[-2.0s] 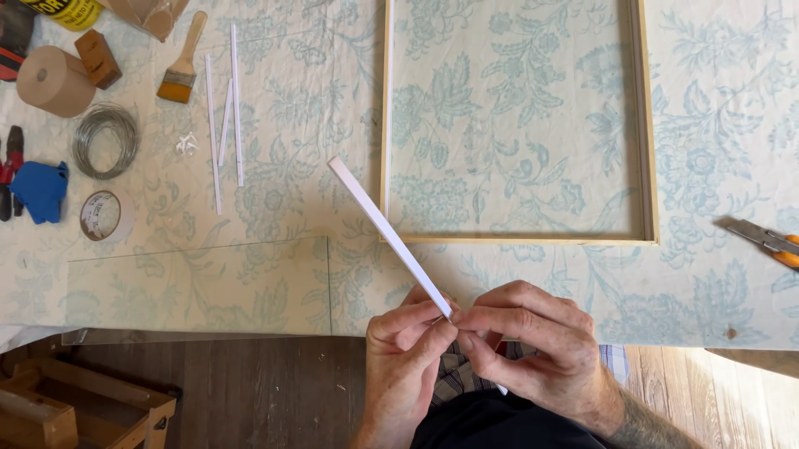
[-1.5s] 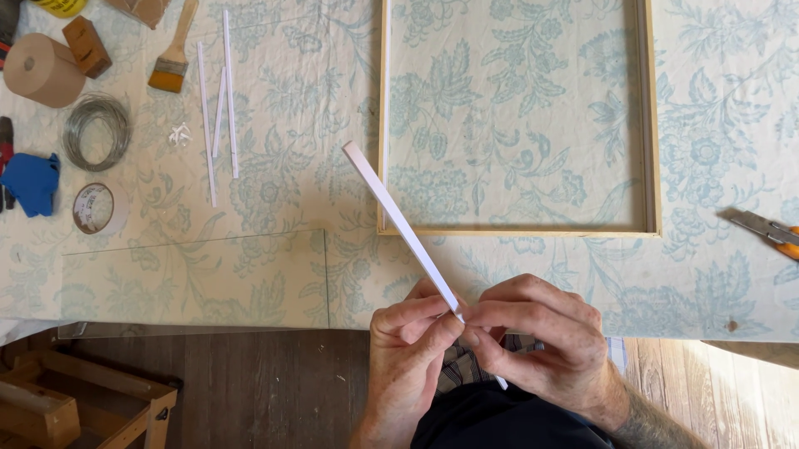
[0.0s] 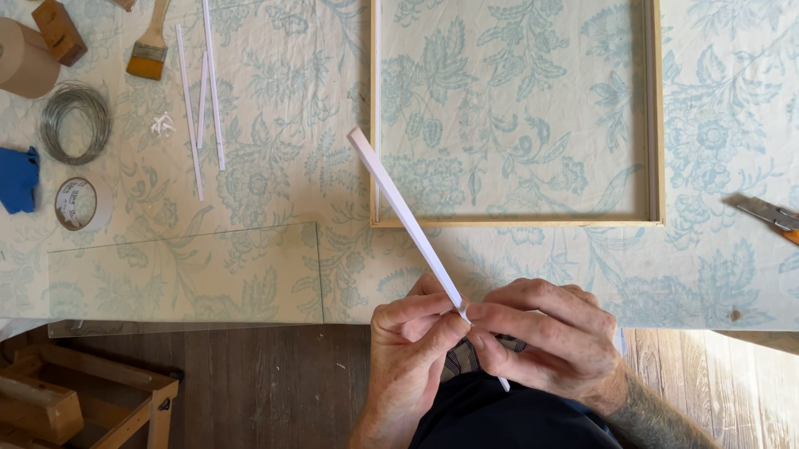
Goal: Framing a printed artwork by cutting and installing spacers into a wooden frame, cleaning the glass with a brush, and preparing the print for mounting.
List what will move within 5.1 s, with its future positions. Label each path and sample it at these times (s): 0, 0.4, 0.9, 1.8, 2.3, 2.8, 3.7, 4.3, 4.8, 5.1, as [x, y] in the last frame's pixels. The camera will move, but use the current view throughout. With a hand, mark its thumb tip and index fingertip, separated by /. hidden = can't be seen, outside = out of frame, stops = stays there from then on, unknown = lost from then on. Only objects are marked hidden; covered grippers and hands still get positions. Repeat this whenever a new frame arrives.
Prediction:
long white spacer strip: [434, 262] [417, 265] [378, 270] [221, 324] [186, 250] [235, 250] [251, 218] [251, 215] [227, 196] [90, 314]
small white tape backing scrap: hidden hidden hidden hidden hidden hidden hidden [450, 330] [409, 319] [356, 255]
left hand: [462, 323]/[450, 303] [443, 323]/[430, 301] [404, 327]/[381, 305] [238, 351]/[228, 330] [225, 282]/[202, 268] [420, 313]/[411, 301] [437, 318]/[426, 307] [434, 319]/[417, 304] [396, 305]/[384, 287] [237, 326]/[215, 315]
right hand: [469, 328]/[476, 312] [453, 336]/[454, 317] [411, 327]/[413, 309] [140, 110]/[137, 115] [329, 336]/[322, 303] [438, 352]/[460, 324] [457, 336]/[465, 324] [453, 341]/[464, 323] [419, 330]/[409, 313] [344, 258]/[342, 255]

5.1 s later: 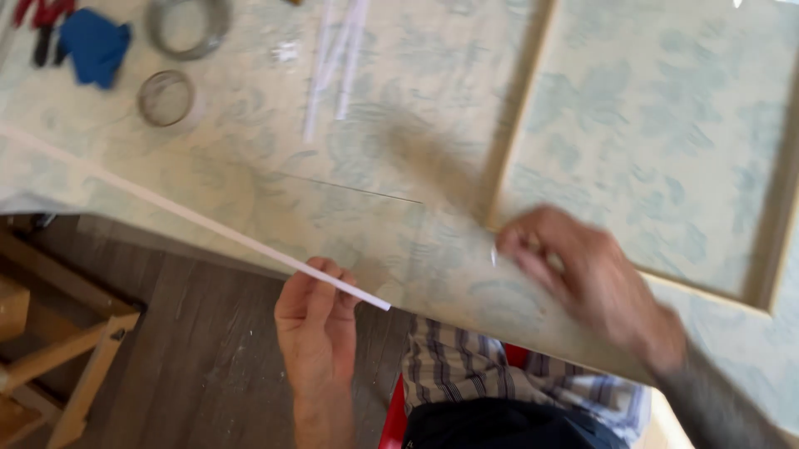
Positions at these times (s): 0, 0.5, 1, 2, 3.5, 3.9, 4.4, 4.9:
long white spacer strip: [206, 224] [229, 230] [377, 169] [649, 231] [674, 230] [612, 248] [606, 261] [626, 224]
small white tape backing scrap: [494, 254] [288, 101] stops
left hand: [340, 286]/[326, 267] [323, 310]/[322, 290] [437, 300]/[440, 281] [677, 355]/[688, 356] [597, 323]/[603, 295] [496, 245]/[493, 202] [499, 222]/[507, 181] [559, 208]/[573, 191]
right hand: [505, 255]/[497, 251] [289, 86]/[289, 88] [469, 222]/[440, 197] [720, 338]/[704, 315] [785, 292]/[772, 275] [698, 269]/[681, 249] [681, 285]/[659, 251] [687, 261]/[656, 237]

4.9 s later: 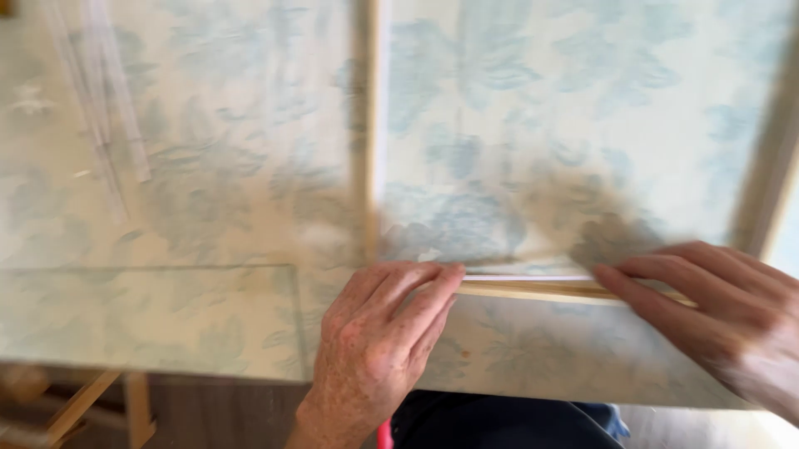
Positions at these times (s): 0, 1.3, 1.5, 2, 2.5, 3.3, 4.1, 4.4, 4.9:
long white spacer strip: [549, 278] [581, 285] [571, 283] [556, 287] [544, 290] [536, 291] [542, 285] [547, 283] [514, 280]
left hand: [447, 287]/[461, 265] [538, 290]/[580, 282] [535, 291]/[574, 282] [439, 301]/[444, 277] [405, 299]/[418, 284] [398, 302]/[415, 281] [401, 299]/[424, 279] [423, 288]/[432, 272] [419, 281]/[423, 264]
right hand: [644, 298]/[601, 268] [758, 319]/[746, 294] [758, 319]/[745, 297] [753, 321]/[742, 294] [742, 317]/[741, 293] [722, 308]/[737, 300] [718, 315]/[684, 293] [642, 304]/[643, 290] [522, 292]/[531, 284]

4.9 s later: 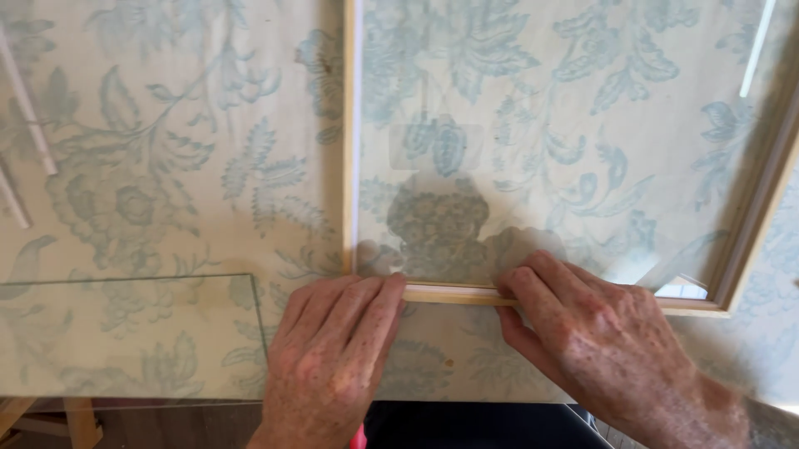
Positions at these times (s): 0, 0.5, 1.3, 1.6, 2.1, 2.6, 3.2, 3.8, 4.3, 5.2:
long white spacer strip: [499, 294] [526, 304] [538, 307] [549, 302] [609, 305] [554, 290] [554, 291] [553, 295] [527, 289] [542, 296]
left hand: [396, 300]/[399, 280] [349, 293]/[350, 253] [351, 288]/[351, 296] [361, 295]/[351, 300] [366, 291]/[361, 293] [368, 291]/[359, 297] [372, 282]/[353, 302] [351, 280]/[353, 296] [378, 287]/[371, 283] [373, 280]/[374, 277]
right hand: [504, 302]/[515, 295] [402, 292]/[387, 280] [405, 300]/[381, 285] [406, 295]/[396, 288] [461, 303]/[468, 307] [473, 307]/[470, 312] [415, 292]/[427, 286] [419, 295]/[407, 272] [574, 309]/[589, 289] [712, 317]/[717, 306]

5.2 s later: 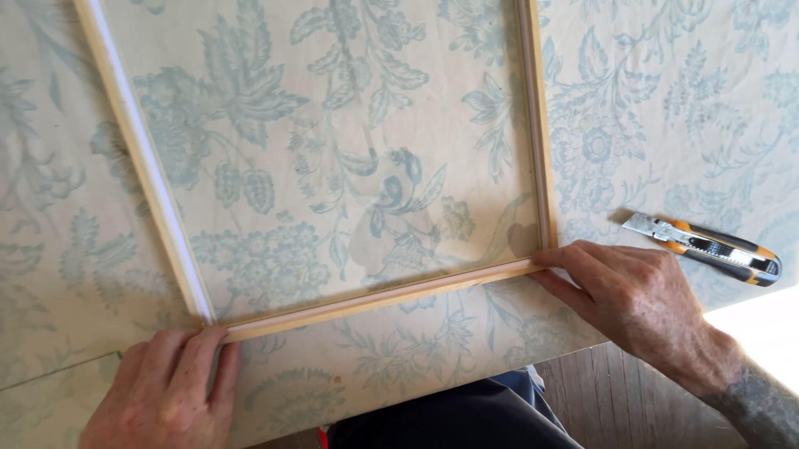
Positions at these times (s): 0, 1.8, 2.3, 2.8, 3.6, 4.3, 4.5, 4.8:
long white spacer strip: [381, 297] [385, 290] [385, 290] [385, 290] [385, 290] [385, 290] [394, 281] [381, 293]
wooden picture frame with glass: [337, 112] [337, 112] [337, 112] [337, 112] [337, 112] outside outside outside
flat brush with wooden handle: hidden outside outside outside [602, 41] outside outside outside
left hand: [221, 327]/[219, 324] outside outside outside [193, 414]/[227, 376] [192, 128]/[125, 110] [220, 125]/[149, 106] [65, 43]/[13, 11]

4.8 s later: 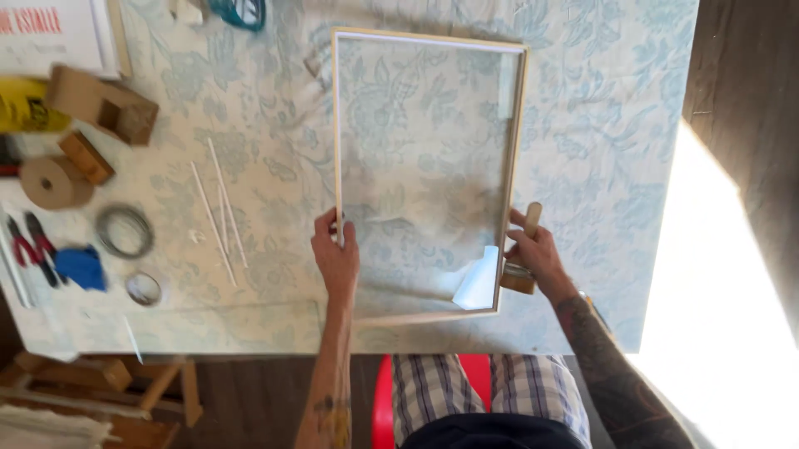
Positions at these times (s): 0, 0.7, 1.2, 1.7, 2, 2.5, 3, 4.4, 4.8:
long white spacer strip: [422, 316] [443, 337] [455, 340] [456, 342] [455, 342] [454, 342] [467, 344] [445, 340] [423, 318]
wooden picture frame with glass: [424, 178] [443, 171] [461, 175] [468, 182] [465, 189] [469, 192] [477, 192] [457, 182] [422, 185]
flat brush with wooden handle: [526, 249] [592, 279] [564, 151] [477, 211] [517, 203] [538, 322] [559, 305] [562, 282] [504, 245]
left hand: [348, 225]/[334, 211] [375, 256]/[365, 234] [388, 263]/[383, 237] [391, 265]/[383, 237] [391, 264]/[383, 236] [396, 265]/[386, 238] [409, 269]/[402, 240] [376, 256]/[371, 233] [341, 234]/[325, 213]
right hand: [504, 224]/[506, 215] [590, 267]/[560, 272] [539, 192]/[529, 162] [494, 254]/[477, 242] [531, 241]/[508, 231] [533, 345]/[518, 322] [556, 317]/[545, 308] [560, 264]/[552, 270] [507, 209]/[499, 209]

